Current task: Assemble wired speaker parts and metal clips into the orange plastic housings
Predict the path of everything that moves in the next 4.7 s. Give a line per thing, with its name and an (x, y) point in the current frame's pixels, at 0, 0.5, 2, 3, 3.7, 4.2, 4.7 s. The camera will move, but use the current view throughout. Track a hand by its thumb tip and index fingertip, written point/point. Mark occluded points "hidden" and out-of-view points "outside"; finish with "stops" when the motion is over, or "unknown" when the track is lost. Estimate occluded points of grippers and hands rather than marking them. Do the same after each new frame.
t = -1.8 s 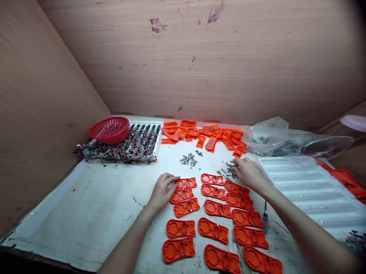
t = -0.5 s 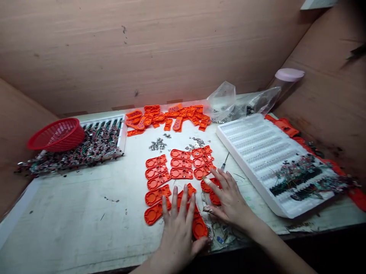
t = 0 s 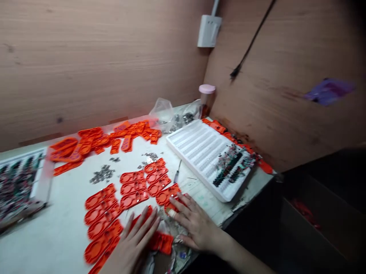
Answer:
orange plastic housing: (158, 241) hidden (165, 230) stops
bunch of wired black speakers: (240, 169) (240, 169) (253, 164) (261, 166) (256, 163) (256, 163) (252, 160)
left hand: (145, 242)/(162, 221) (228, 182)/(234, 169) (254, 175)/(251, 164) (257, 173)/(256, 163) (255, 171)/(256, 162) (255, 170)/(258, 163) (252, 165)/(253, 160)
right hand: (181, 238)/(171, 213) (261, 171)/(253, 161) (274, 163)/(260, 160) (278, 160)/(273, 157) (272, 166)/(265, 157) stops

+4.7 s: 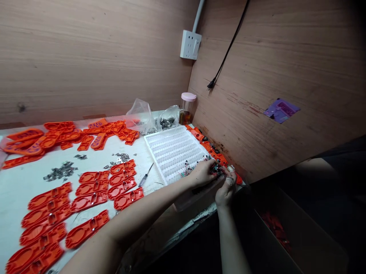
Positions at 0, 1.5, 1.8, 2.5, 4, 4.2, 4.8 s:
bunch of wired black speakers: (217, 169) hidden hidden hidden hidden hidden outside

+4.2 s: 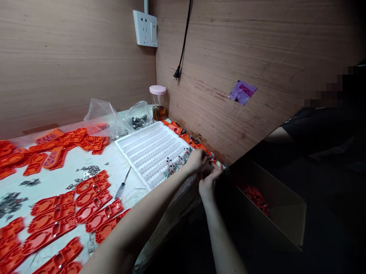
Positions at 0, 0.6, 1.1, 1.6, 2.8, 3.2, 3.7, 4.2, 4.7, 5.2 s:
round wired speaker: hidden hidden hidden outside outside outside outside (48, 266) stops
round wired speaker: hidden (130, 204) outside hidden outside stops
left hand: (208, 156)/(208, 157) (124, 190)/(126, 191) unknown
right hand: (200, 169)/(214, 162) (180, 188)/(179, 183) outside unknown

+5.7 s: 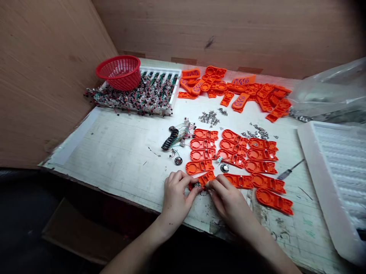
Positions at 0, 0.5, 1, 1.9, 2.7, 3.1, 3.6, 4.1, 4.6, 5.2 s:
orange plastic housing: (203, 180) (204, 181) (211, 180) (209, 180) (213, 177) (216, 177) (213, 180) (212, 182) stops
round wired speaker: (196, 186) (198, 185) (210, 182) (213, 182) (214, 181) (214, 181) (205, 183) (203, 184) (200, 183) (199, 183)
left hand: (200, 187)/(198, 182) (195, 190)/(200, 180) (208, 184)/(214, 183) (210, 191)/(212, 176) (212, 185)/(216, 182) (213, 181)/(217, 177) (207, 177)/(207, 175) (210, 191)/(212, 189) stops
right hand: (211, 190)/(206, 192) (220, 193)/(218, 188) (226, 196)/(219, 175) (218, 189)/(215, 187) (221, 184)/(219, 192) (221, 185)/(223, 195) (225, 187)/(229, 196) (224, 186)/(228, 196) (221, 184)/(229, 194) (221, 185)/(227, 194)

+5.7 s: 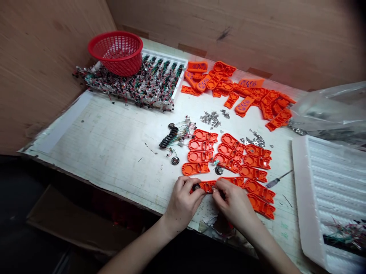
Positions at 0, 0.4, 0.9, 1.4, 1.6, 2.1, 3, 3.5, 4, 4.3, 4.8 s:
orange plastic housing: (205, 186) (204, 186) (206, 186) (206, 187) (204, 187) (205, 187) (119, 146) stops
round wired speaker: (219, 170) (219, 170) (219, 170) (219, 170) (219, 170) (219, 170) (219, 170) (219, 170) (219, 166) (220, 164) (225, 159)
round wired speaker: (196, 186) (195, 187) (196, 186) (197, 186) (196, 186) (170, 175) (116, 152) stops
left hand: (203, 194)/(206, 193) (202, 193)/(206, 193) (204, 193)/(206, 192) (204, 194)/(206, 193) (203, 194)/(206, 193) (203, 193)/(204, 188) (226, 194)/(216, 174) (221, 200)/(235, 192) (221, 169)/(219, 171) (218, 170)/(217, 171) (224, 159)/(225, 158)
right hand: (214, 189)/(218, 197) (213, 187)/(215, 196) (215, 188)/(218, 198) (214, 189)/(219, 199) (213, 189)/(213, 196) (214, 184)/(224, 183) (240, 194)/(221, 185) (249, 207)/(223, 200) (232, 165)/(226, 152) (228, 166)/(227, 147) (235, 170)/(238, 150)

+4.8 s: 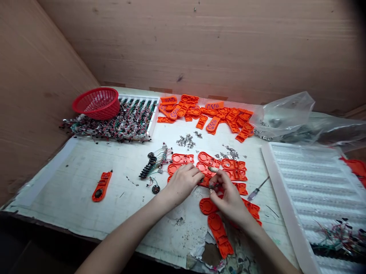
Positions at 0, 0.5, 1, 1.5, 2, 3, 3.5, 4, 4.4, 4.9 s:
orange plastic housing: (207, 181) (207, 180) (209, 179) (211, 182) (213, 185) (215, 187) (212, 188) (216, 188) stops
round wired speaker: (203, 180) (201, 179) (209, 178) (212, 180) (212, 182) (214, 185) (208, 189) stops
left hand: (201, 181)/(202, 179) (199, 177)/(200, 180) (215, 187)/(215, 172) (212, 188)/(218, 173) (211, 186)/(215, 180) (217, 188)/(216, 189) (211, 183)/(209, 186) (214, 195)/(215, 193) (213, 197)/(213, 194) (212, 196)/(212, 196)
right hand: (211, 191)/(210, 170) (214, 188)/(211, 171) (218, 180)/(216, 173) (218, 180)/(219, 170) (220, 186)/(223, 195) (222, 190)/(227, 199) (223, 192)/(231, 201) (225, 191)/(230, 199) stops

